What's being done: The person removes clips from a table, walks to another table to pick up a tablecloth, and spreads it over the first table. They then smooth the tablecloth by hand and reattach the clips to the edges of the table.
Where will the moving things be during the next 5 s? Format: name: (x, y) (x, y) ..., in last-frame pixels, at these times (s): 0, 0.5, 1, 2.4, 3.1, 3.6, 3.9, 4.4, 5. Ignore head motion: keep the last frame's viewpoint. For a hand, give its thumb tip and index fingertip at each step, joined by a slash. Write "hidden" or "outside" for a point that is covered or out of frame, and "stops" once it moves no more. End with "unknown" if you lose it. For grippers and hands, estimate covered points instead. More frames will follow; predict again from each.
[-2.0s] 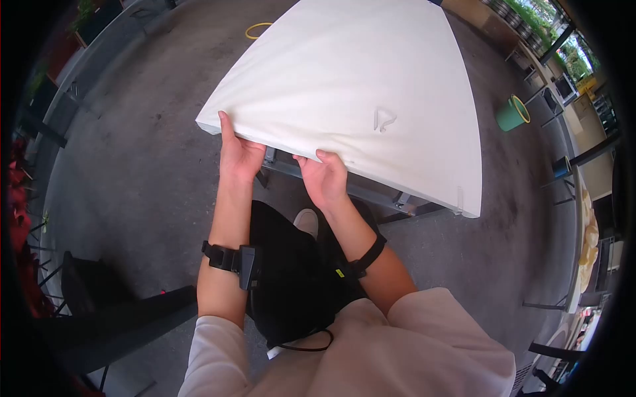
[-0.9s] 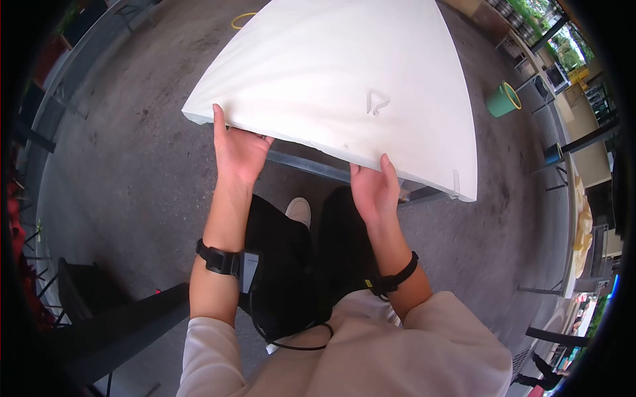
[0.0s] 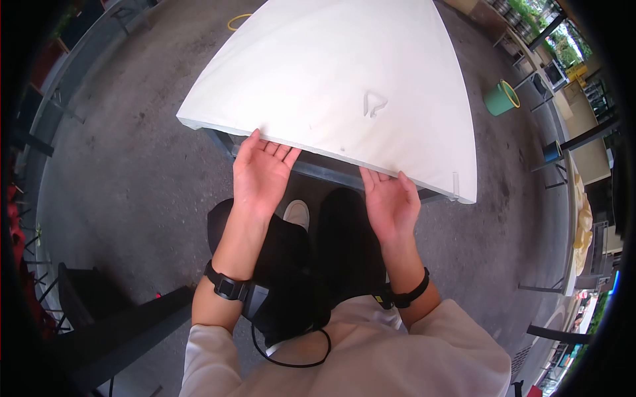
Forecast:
clear plastic table clip: (374, 103) (374, 103) (374, 103) (374, 103) (374, 103) (310, 208) (299, 212) (305, 205) (242, 164)
left hand: (256, 130)/(277, 123) (266, 121)/(278, 106) (269, 126)/(277, 106) (249, 127)/(269, 102) (283, 177)/(292, 173) (295, 195)/(292, 191) (290, 205)/(291, 198) (209, 168)/(213, 171) (226, 173)/(239, 177)
right hand: (404, 173)/(393, 146) (413, 162)/(400, 135) (404, 167)/(397, 145) (355, 208)/(352, 202) (366, 139)/(380, 94) (314, 225)/(292, 201) (310, 231)/(288, 209) (308, 225)/(313, 186) (257, 180)/(252, 160)

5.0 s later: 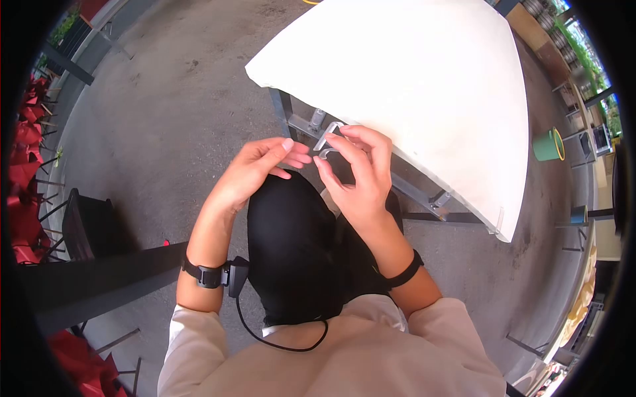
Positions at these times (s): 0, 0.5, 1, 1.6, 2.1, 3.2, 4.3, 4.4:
clear plastic table clip: (329, 139) (284, 104) (260, 114) (278, 101) (280, 95) (289, 67) (292, 75) (292, 75)
left hand: (292, 142)/(303, 149) (277, 116)/(285, 123) (256, 117)/(261, 131) (277, 107)/(285, 111) (281, 98)/(289, 102) (294, 65)/(301, 75) (390, 133)/(390, 151) (396, 132)/(398, 154)
right hand: (325, 158)/(331, 137) (287, 151)/(276, 138) (291, 138)/(289, 124) (281, 112)/(280, 122) (275, 111)/(276, 114) (319, 160)/(306, 148) (526, 135)/(514, 145) (526, 130)/(515, 141)

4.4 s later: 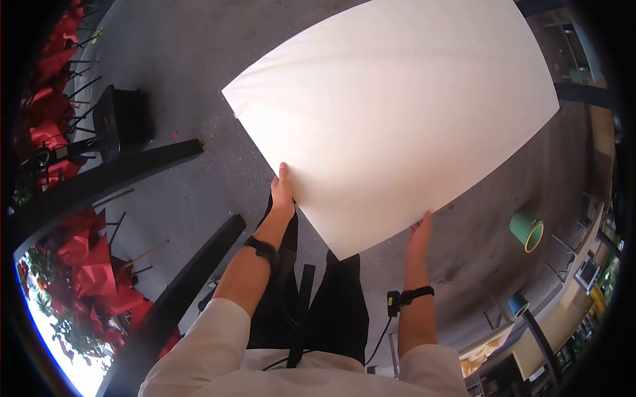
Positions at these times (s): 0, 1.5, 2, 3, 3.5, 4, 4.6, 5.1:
table with white cover: (397, 99) (286, 138) outside stops
pale yellow plastic tablecloth: hidden hidden (480, 356) (480, 356) (480, 356) (480, 356) (482, 351) (485, 371)
left hand: (284, 164)/(293, 170) (169, 220)/(169, 218) (256, 284)/(261, 288) (520, 246)/(514, 245) (520, 323)/(517, 321) (507, 321)/(505, 319) (480, 353)/(483, 350) (479, 376)/(479, 376)
right hand: (430, 213)/(423, 210) (312, 239)/(312, 238) (431, 319)/(424, 316) (421, 364)/(416, 360) (429, 373)/(428, 369) (444, 371)/(441, 368) (466, 379)/(466, 377) (475, 380)/(472, 376)

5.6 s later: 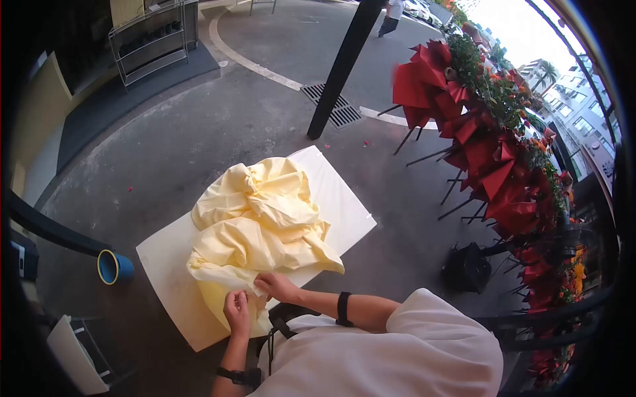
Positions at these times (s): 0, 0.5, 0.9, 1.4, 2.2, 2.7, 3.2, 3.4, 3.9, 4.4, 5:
pale yellow plastic tablecloth: (238, 273) (248, 266) (269, 267) (265, 217) (311, 240) (298, 263) (287, 274) (287, 272) (297, 283) (284, 268) (275, 254)
left hand: (244, 293)/(243, 293) (245, 285)/(238, 272) (130, 270)/(146, 250) (269, 148)/(309, 145) (83, 158)/(88, 150) (284, 311)/(243, 238) (233, 288)/(232, 277) (233, 291)/(227, 277) (220, 279)/(211, 273) (179, 228)/(185, 232) (213, 140)/(233, 136)
right hand: (255, 281)/(257, 284) (268, 263)/(264, 269) (361, 210)/(352, 205) (273, 298)/(263, 276) (431, 214)/(422, 206) (372, 217)/(347, 210) (349, 233)/(337, 231) (360, 227)/(350, 229) (397, 223)/(390, 233) (399, 202)/(392, 218) (327, 279)/(340, 265)

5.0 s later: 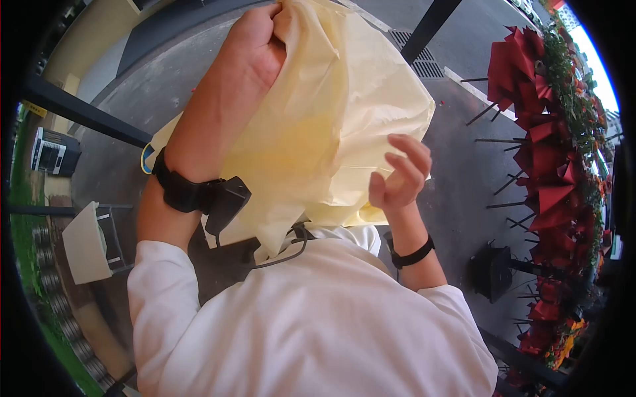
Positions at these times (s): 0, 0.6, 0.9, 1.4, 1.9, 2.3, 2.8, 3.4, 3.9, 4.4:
pale yellow plastic tablecloth: (323, 129) (302, 110) (313, 152) (275, 120) (385, 192) (481, 181) (457, 233) (479, 237) (365, 216) (411, 150)
pale yellow plastic tablecloth: hidden hidden hidden hidden hidden (274, 166) (263, 222) (237, 188) (302, 152) (295, 197)
left hand: (290, 1)/(311, 2) outside (122, 21)/(134, 15) outside (274, 66)/(266, 64) (317, 205)/(317, 161) (267, 202)/(265, 205) (164, 164)/(172, 161) (299, 163)/(300, 155) (280, 193)/(275, 186)
right hand: (369, 168)/(389, 151) (414, 204)/(417, 203) (443, 256)/(443, 259) (310, 227)/(300, 201) (376, 188)/(376, 170) (514, 156)/(523, 151) (583, 215)/(592, 216) (552, 185)/(564, 181) (372, 225)/(371, 217) (431, 145)/(423, 145)

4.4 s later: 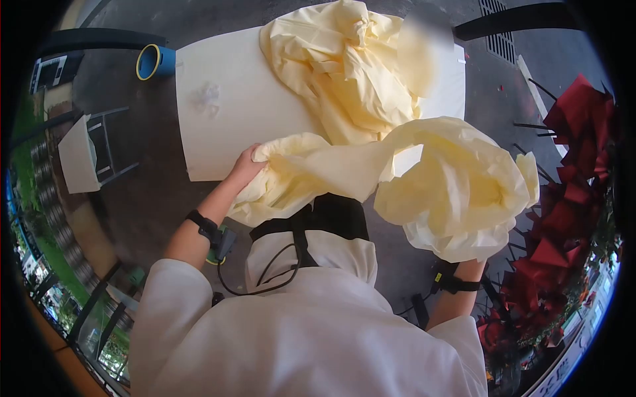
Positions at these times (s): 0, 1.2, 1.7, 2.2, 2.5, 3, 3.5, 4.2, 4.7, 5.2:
pale yellow plastic tablecloth: (452, 189) (349, 123) (439, 189) (404, 243) (400, 240) (389, 228) (387, 224) (380, 221) (378, 221) (375, 216)
pale yellow plastic tablecloth: (283, 177) (289, 116) stops
bunch of clear plastic clips: (207, 99) (207, 99) (209, 96) (206, 112) (207, 121) (224, 106) (224, 119) (222, 126) (219, 120) (225, 125)
left hand: (268, 161)/(264, 148) (206, 113)/(199, 104) (209, 101)/(207, 94) (206, 110)/(208, 108) (210, 116)/(210, 115) (223, 107)/(219, 102) (227, 115)/(228, 114) (224, 124)/(222, 121) (218, 116)/(211, 119) (222, 122)/(222, 125)
right hand: (478, 203)/(469, 189) (332, 126)/(342, 116) (456, 225)/(463, 227) (414, 258)/(417, 259) (407, 259)/(412, 257) (391, 247)/(400, 244) (386, 245)/(396, 240) (380, 240)/(390, 235) (379, 239)/(388, 236) (378, 233)/(386, 229)

